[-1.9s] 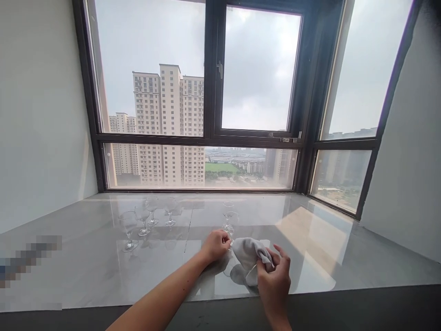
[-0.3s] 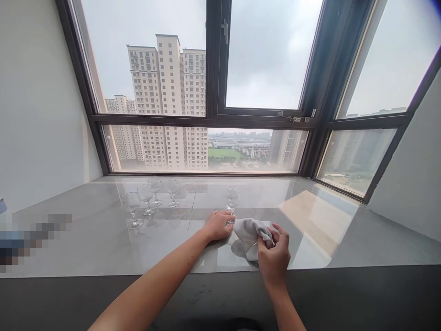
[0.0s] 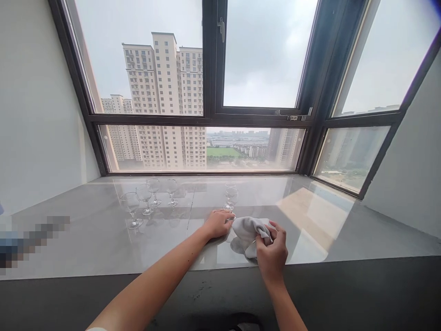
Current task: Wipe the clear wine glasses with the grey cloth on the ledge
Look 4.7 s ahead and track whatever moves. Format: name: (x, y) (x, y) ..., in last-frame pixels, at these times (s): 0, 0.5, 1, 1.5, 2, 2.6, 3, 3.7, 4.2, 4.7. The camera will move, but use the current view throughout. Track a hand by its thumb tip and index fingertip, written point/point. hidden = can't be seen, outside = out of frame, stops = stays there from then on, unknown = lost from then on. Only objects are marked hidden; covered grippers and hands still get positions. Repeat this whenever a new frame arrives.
grey cloth: (249, 234) (248, 235) (251, 235) (253, 237) (252, 236) (237, 226) (219, 221) (208, 229) (212, 227) (249, 233)
clear wine glass: (132, 209) (132, 209) (132, 209) (132, 209) (134, 210) (145, 202) (145, 201) (200, 215) (200, 223) (205, 222)
left hand: (232, 223)/(238, 218) (232, 221)/(237, 217) (224, 219)/(233, 218) (140, 215)/(121, 203) (142, 216)/(136, 209) (153, 219)/(157, 212) (156, 220)/(160, 213) (194, 220)/(199, 212) (196, 227)/(204, 223) (200, 227)/(200, 227)
right hand: (260, 233)/(270, 222) (260, 233)/(270, 222) (260, 232)/(271, 223) (260, 234)/(272, 223) (260, 233)/(272, 222) (245, 225)/(253, 211) (227, 219)/(234, 205) (215, 227)/(220, 214) (222, 225)/(224, 213) (257, 227)/(266, 219)

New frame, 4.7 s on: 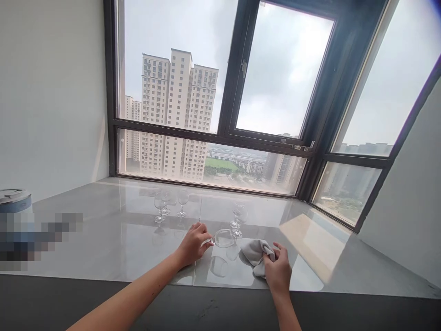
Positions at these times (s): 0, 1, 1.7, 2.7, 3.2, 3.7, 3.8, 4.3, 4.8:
grey cloth: (257, 255) (263, 258) (262, 258) (226, 271) (241, 263) (227, 261) (225, 260) (273, 254) (263, 255)
clear wine glass: (220, 239) (243, 231) stops
clear wine glass: (160, 206) (160, 206) (160, 206) (217, 249) (217, 257) (214, 241) (214, 238) (215, 227) (224, 220)
left hand: (211, 242)/(211, 242) (237, 243)/(232, 236) (165, 209)/(149, 203) (208, 247)/(218, 237) (214, 253)/(219, 245) (207, 243)/(215, 231) (206, 243)/(214, 231) (220, 226)/(216, 228) (223, 224)/(224, 223)
right hand: (266, 249)/(274, 242) (273, 254)/(281, 246) (272, 254)/(280, 247) (238, 273)/(234, 258) (249, 261)/(252, 250) (234, 255)/(242, 246) (236, 253)/(243, 244) (280, 248)/(295, 249) (271, 250)/(277, 246)

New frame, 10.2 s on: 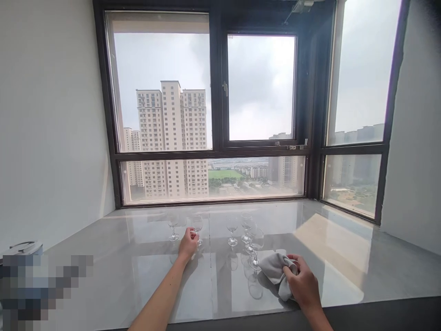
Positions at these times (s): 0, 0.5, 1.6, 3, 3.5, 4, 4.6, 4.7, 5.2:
grey cloth: (276, 269) (247, 276) (276, 266) (277, 267) (276, 266) (277, 267) (276, 268) (277, 269) (223, 267)
clear wine glass: (173, 226) (173, 226) (173, 226) (172, 226) (175, 225) (195, 244) (206, 249) (207, 249) (214, 256)
clear wine glass: (198, 229) (229, 258) (229, 249) (234, 239) stops
left hand: (197, 233)/(196, 231) (220, 261)/(221, 260) (231, 254)/(229, 257) (181, 233)/(183, 240) (184, 234)/(185, 234) (203, 260)/(205, 263) (206, 271)/(208, 278) (207, 271)/(208, 278) (212, 278)/(214, 283)
right hand: (286, 264)/(287, 258) (260, 279)/(259, 266) (285, 261)/(290, 253) (284, 261)/(290, 254) (284, 261)/(290, 255) (285, 261)/(290, 255) (285, 262)/(291, 257) (285, 264)/(290, 257) (230, 269)/(231, 256)

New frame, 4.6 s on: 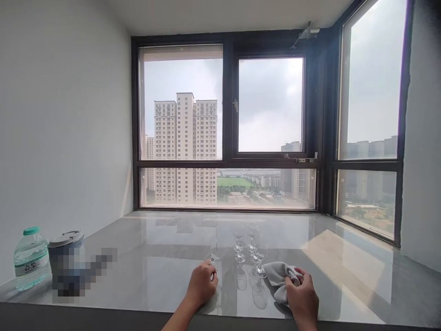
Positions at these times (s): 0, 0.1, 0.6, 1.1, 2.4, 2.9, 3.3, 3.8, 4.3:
grey cloth: (280, 279) (281, 279) (229, 269) (236, 257) (287, 280) stops
clear wine glass: (214, 252) (215, 252) (221, 259) (226, 266) (242, 257) (227, 246) (189, 229) stops
left hand: (213, 273)/(215, 280) (214, 273)/(215, 280) (218, 280)/(220, 285) (221, 274)/(220, 291) (248, 280)/(250, 270) (229, 281)/(232, 266) (196, 249)/(192, 240) (216, 260)/(211, 250) (244, 270)/(242, 259)
right hand: (289, 273)/(295, 269) (288, 274)/(294, 269) (235, 272)/(236, 260) (246, 250)/(244, 238) (301, 278)/(302, 268) stops

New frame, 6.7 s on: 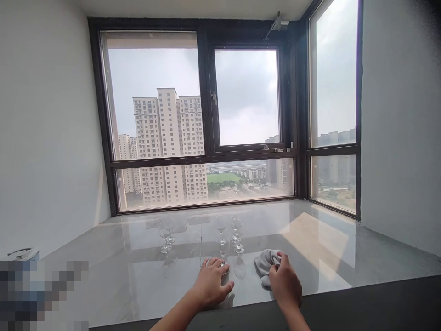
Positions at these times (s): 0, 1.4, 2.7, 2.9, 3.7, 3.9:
clear wine glass: (238, 234) (238, 234) (235, 234) (211, 235) (186, 236) (186, 236)
clear wine glass: (223, 250) (157, 248) stops
clear wine glass: (221, 227) (215, 228) (186, 228) stops
left hand: (233, 284)/(231, 267) (224, 249)/(219, 240) (245, 260)/(240, 249) (222, 260)/(218, 250) (224, 258)/(219, 246) (239, 249)/(235, 239)

